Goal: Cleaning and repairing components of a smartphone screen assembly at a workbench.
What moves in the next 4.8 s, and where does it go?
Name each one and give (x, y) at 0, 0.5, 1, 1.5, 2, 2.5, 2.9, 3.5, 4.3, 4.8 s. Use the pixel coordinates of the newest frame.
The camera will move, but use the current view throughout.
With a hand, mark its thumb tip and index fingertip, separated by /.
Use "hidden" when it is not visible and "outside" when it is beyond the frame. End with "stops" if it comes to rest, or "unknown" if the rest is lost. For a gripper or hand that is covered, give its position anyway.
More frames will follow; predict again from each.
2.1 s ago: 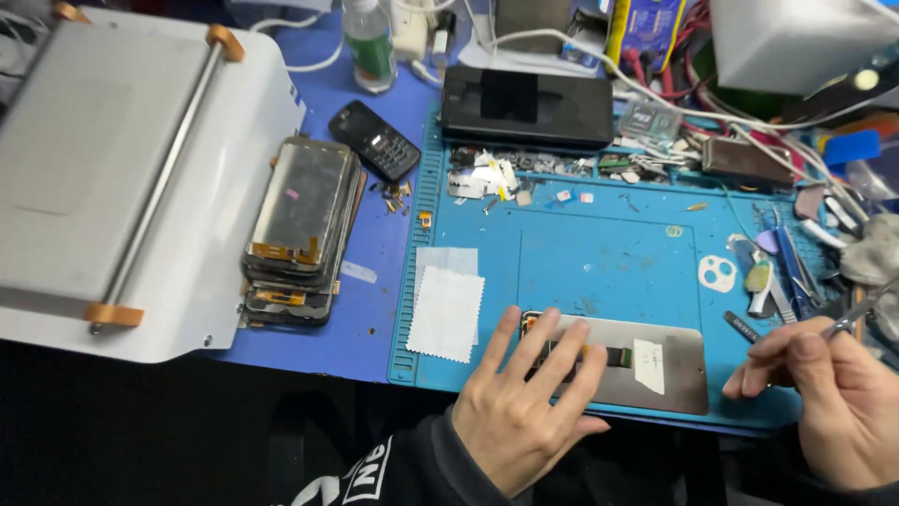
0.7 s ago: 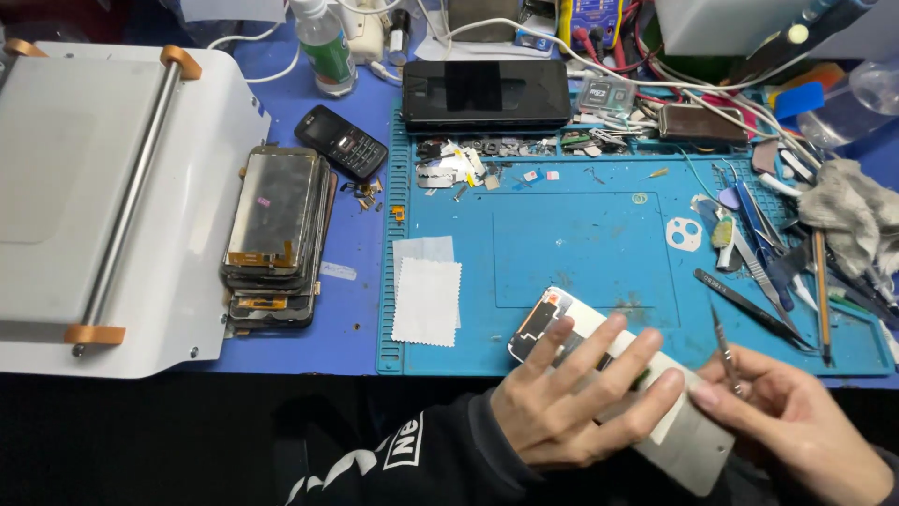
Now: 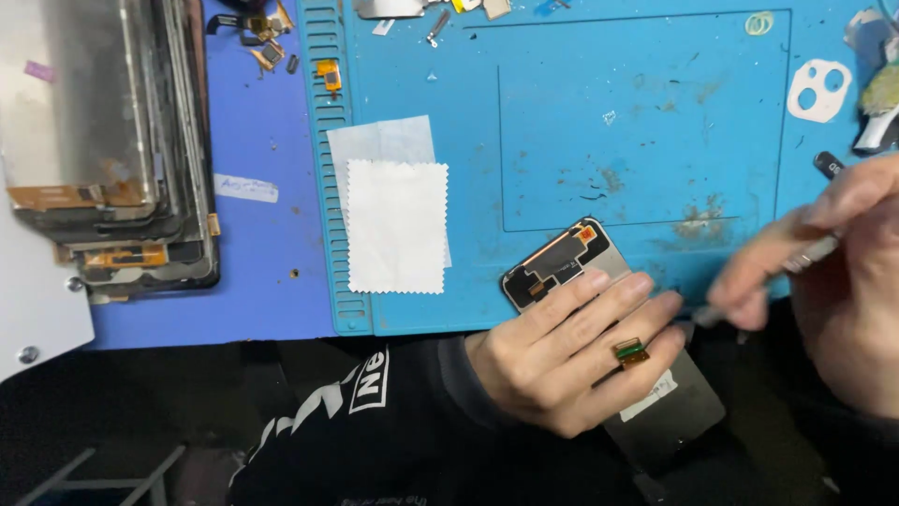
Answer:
smartphone screen assembly: (615, 344) (617, 317) (624, 324) (628, 327) (629, 333) (620, 338) (612, 338) (618, 341) (586, 380) (590, 373)
metal spatula pry tool: (812, 254) (754, 221) (757, 234) (753, 245) (747, 236) (738, 203) (731, 197) (766, 179) (684, 208) (742, 213)
left hand: (632, 350)/(669, 328) (657, 340)/(710, 321) (668, 337)/(687, 306) (670, 337)/(682, 307) (660, 342)/(678, 316) (660, 346)/(667, 321) (661, 354)/(665, 322) (624, 337)/(646, 320) (593, 356)/(655, 353) (598, 360)/(650, 350)
right hand: (865, 214)/(819, 215) (678, 207)/(722, 195) (677, 227)/(722, 215) (669, 232)/(721, 232) (663, 222)/(710, 222) (654, 210)/(694, 201) (652, 209)/(691, 195) (706, 170)/(759, 165) (645, 260)/(634, 250) (703, 233)/(694, 225)

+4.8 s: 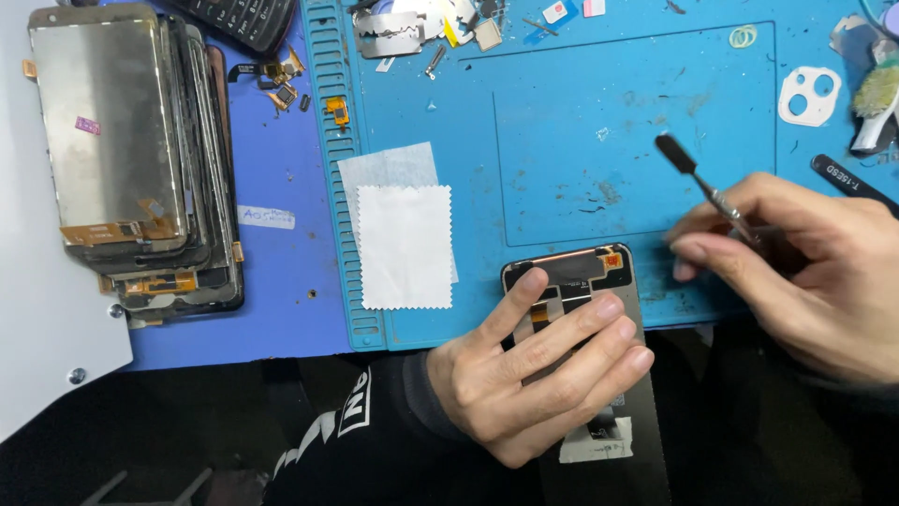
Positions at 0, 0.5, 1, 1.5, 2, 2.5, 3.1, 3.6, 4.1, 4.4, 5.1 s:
smartphone screen assembly: (584, 377) (585, 376) (583, 375) (585, 374) (582, 367) (571, 357) stops
metal spatula pry tool: (733, 218) (675, 223) (656, 250) (689, 238) (752, 204) (813, 244) (747, 208) stops
left hand: (592, 363)/(640, 354) (589, 361)/(630, 351) (591, 361)/(634, 349) (588, 362)/(637, 350) (598, 354)/(629, 335) (585, 354)/(614, 321) (591, 349)/(607, 321) stops
right hand: (695, 238)/(687, 231) (644, 249)/(640, 232) (659, 246)/(641, 226) (677, 235)/(666, 218) (724, 213)/(747, 204) (858, 213)/(778, 234) (685, 208)/(720, 185) (680, 212)/(716, 201) (675, 213)/(718, 193) (678, 214)/(718, 190) (669, 213)/(700, 216)

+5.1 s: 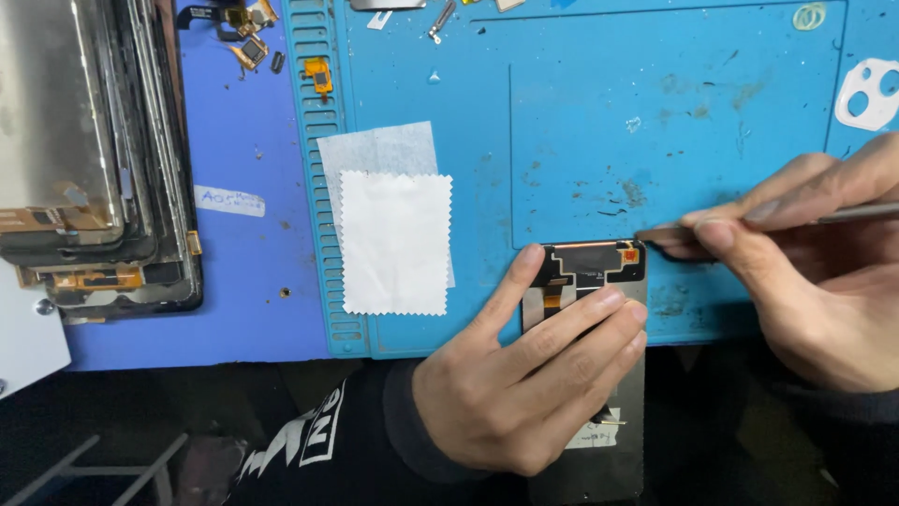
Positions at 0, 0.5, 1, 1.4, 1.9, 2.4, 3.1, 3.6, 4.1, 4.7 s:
smartphone screen assembly: (586, 371) (583, 373) (587, 377) (583, 376) (586, 374) (586, 375) (594, 382) (607, 401) (615, 407) (599, 342)
metal spatula pry tool: (812, 219) (804, 219) (818, 230) (804, 220) (806, 222) (809, 225) (826, 244) (738, 241) (747, 249) (819, 210)
left hand: (610, 370)/(631, 340) (615, 370)/(631, 342) (614, 371)/(630, 344) (611, 373)/(630, 343) (613, 372)/(632, 344) (611, 375)/(630, 347) (607, 375)/(645, 357) (612, 403)/(666, 390) (609, 407)/(673, 394) (605, 372)/(659, 380)
right hand: (712, 213)/(750, 220) (707, 212)/(754, 210) (715, 215)/(762, 210) (706, 217)/(766, 198) (699, 218)/(752, 223) (707, 216)/(752, 218) outside/(833, 233) (680, 280)/(667, 273) (689, 264)/(687, 245) (707, 222)/(732, 219)

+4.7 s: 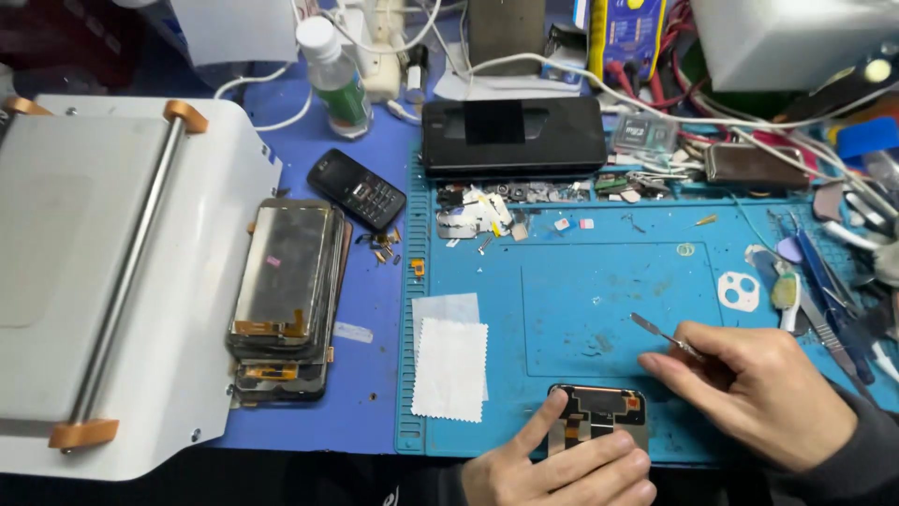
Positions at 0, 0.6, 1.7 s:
metal spatula pry tool: (684, 347) (848, 359) (792, 383)
left hand: (609, 488)/(643, 483) (612, 497)/(642, 476) (607, 475)/(635, 455)
right hand: (662, 375)/(681, 375) (811, 360)/(815, 313) outside

